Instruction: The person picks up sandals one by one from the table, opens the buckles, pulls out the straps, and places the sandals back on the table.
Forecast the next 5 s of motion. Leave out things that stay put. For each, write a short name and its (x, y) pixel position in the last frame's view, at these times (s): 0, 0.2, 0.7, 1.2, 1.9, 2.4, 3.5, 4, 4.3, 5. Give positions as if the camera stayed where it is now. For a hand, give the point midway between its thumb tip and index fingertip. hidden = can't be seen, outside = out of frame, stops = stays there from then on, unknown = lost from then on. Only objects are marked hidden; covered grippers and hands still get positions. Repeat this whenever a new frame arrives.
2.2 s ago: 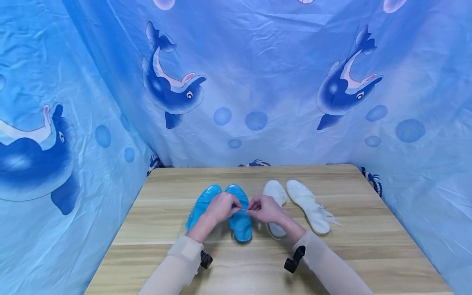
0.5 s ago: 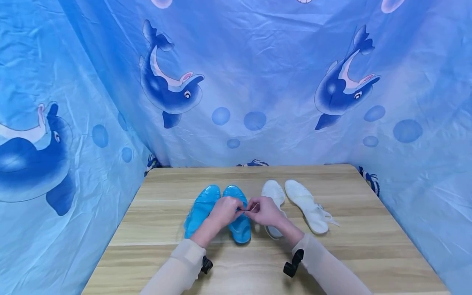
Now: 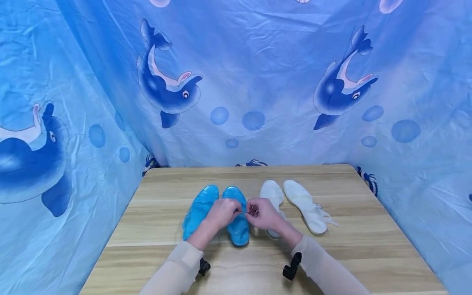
left hand: (238, 214) (236, 212) (236, 212) (236, 213) (241, 214) (235, 213) (265, 215) stops
right hand: (243, 217) (242, 218) (241, 217) (239, 218) (242, 218) (242, 219) (268, 209) (267, 214) stops

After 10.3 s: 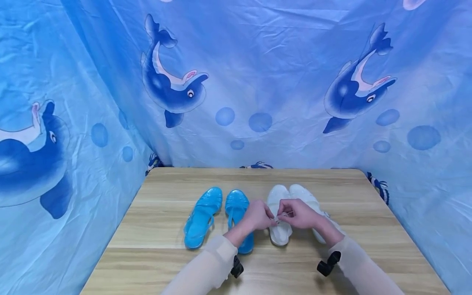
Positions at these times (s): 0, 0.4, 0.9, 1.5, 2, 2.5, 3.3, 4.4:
left hand: (273, 224) (271, 224) (272, 225) (272, 226) (271, 224) (271, 225) (271, 225) (273, 202)
right hand: (275, 219) (275, 221) (273, 225) (274, 225) (274, 225) (273, 225) (273, 223) (267, 207)

